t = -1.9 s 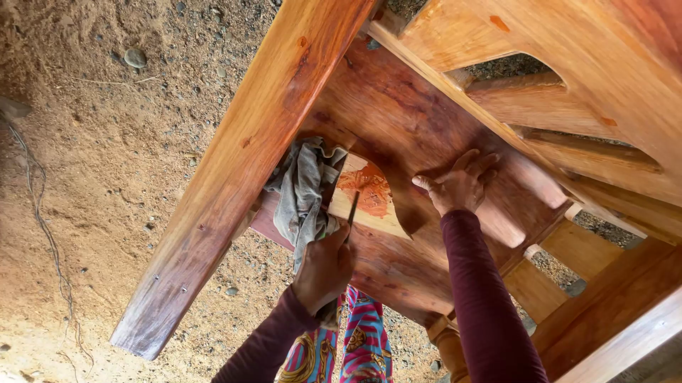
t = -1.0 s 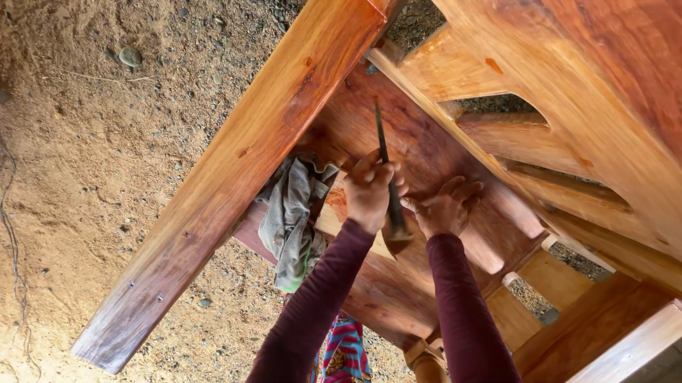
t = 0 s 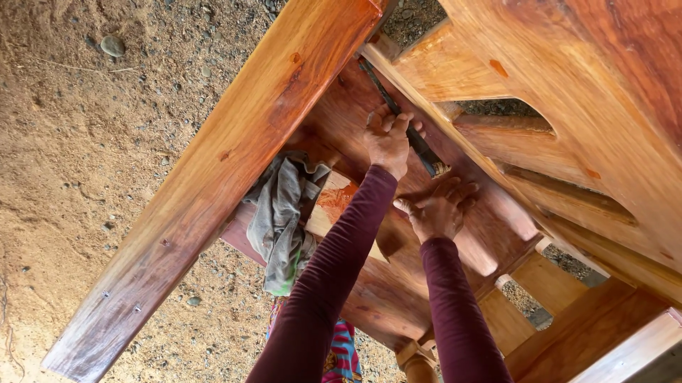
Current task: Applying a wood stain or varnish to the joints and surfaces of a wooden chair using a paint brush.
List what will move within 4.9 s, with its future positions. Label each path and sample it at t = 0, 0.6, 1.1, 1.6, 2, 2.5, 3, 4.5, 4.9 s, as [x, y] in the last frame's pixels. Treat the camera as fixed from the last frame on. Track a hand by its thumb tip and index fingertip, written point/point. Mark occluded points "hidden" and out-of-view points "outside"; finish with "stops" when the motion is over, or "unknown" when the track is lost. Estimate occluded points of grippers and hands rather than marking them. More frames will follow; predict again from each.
thin dark-handled applicator tool: [403, 117] [409, 111] [412, 131] [350, 125] [340, 102] [346, 94] [345, 94] [291, 250] [291, 284]
wooden scrap palette with orange paste: [334, 207] [334, 207] [334, 207] [334, 207] [334, 207] [334, 207] [334, 207] [334, 207] [343, 219]
left hand: [406, 115]/[398, 108] [407, 107]/[397, 100] [389, 111]/[398, 103] [351, 137]/[350, 108] [337, 128]/[338, 100] [339, 119]/[340, 94] [336, 114]/[340, 92] [297, 258]/[294, 244] [295, 295]/[292, 277]
right hand: [396, 200]/[463, 176] [400, 204]/[455, 177] [403, 206]/[460, 177] [395, 201]/[461, 178] [396, 200]/[463, 177] [396, 201]/[464, 176] [396, 201]/[463, 177] [400, 252]/[422, 233] [370, 277]/[388, 257]

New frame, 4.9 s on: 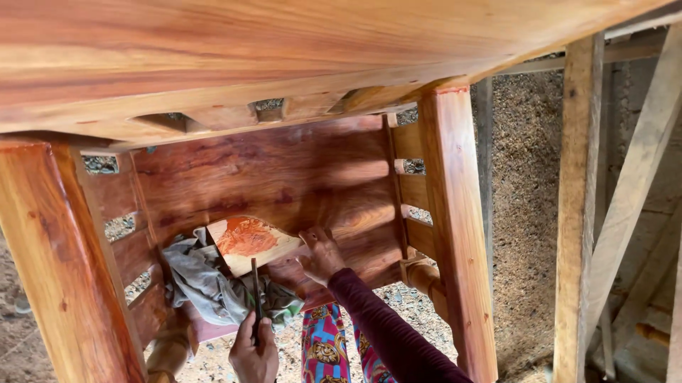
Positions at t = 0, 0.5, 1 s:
thin dark-handled applicator tool: [257, 317] [255, 329] [298, 334]
wooden scrap palette with orange paste: [250, 243] [275, 240] [347, 201]
left hand: [266, 320]/[255, 312] [264, 334]/[254, 320] [303, 336]/[296, 321]
right hand: [303, 257]/[300, 233] [325, 254]/[326, 245] [358, 252]/[365, 247]

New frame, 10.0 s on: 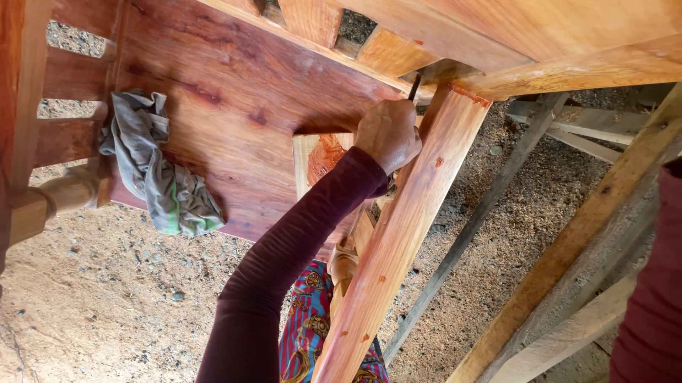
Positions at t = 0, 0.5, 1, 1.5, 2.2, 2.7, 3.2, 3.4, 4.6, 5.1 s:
thin dark-handled applicator tool: [411, 97] [410, 96] [363, 134] [414, 213] [449, 192] [450, 191] [441, 197] [434, 197] [321, 196] [291, 211]
left hand: [410, 126]/[404, 126] [406, 128]/[400, 127] [345, 162]/[355, 136] [420, 222]/[429, 180] [451, 208]/[459, 166] [448, 203]/[458, 166] [444, 213]/[449, 177] [439, 217]/[445, 172] [322, 206]/[326, 176] [301, 218]/[289, 205]

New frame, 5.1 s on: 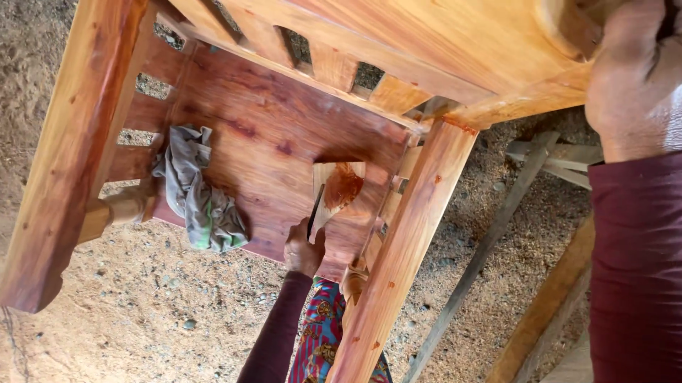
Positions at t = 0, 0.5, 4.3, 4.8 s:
thin dark-handled applicator tool: [312, 221] [333, 185] [309, 240] [235, 310]
wooden scrap palette with orange paste: [338, 190] [338, 190] [331, 199] [262, 256]
left hand: [321, 228]/[311, 216] [345, 190]/[358, 172] [319, 238]/[309, 236] [246, 305]/[243, 311]
right hand: [653, 22]/[609, 51] [677, 17]/[644, 47] unknown

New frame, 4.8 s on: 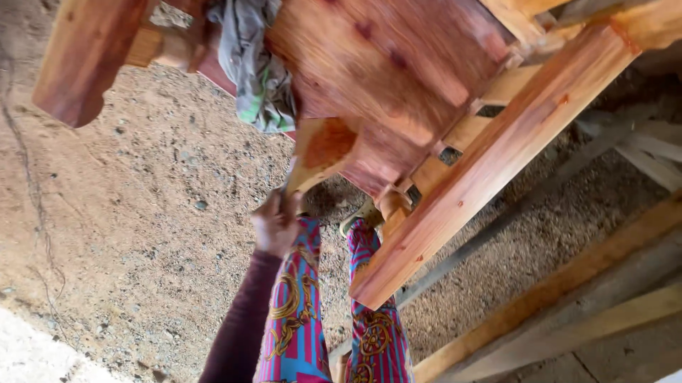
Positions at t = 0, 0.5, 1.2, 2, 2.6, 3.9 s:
thin dark-handled applicator tool: [286, 197] [226, 227] [238, 205] [313, 183] [327, 121] [368, 128]
wooden scrap palette with orange paste: [322, 151] [272, 192] [288, 181] [351, 148] [347, 149] [349, 140]
left hand: [298, 195]/[293, 200] [238, 230]/[232, 233] [248, 207]/[245, 197] [318, 184]/[323, 172] [318, 127]/[345, 117] [366, 145]/[381, 139]

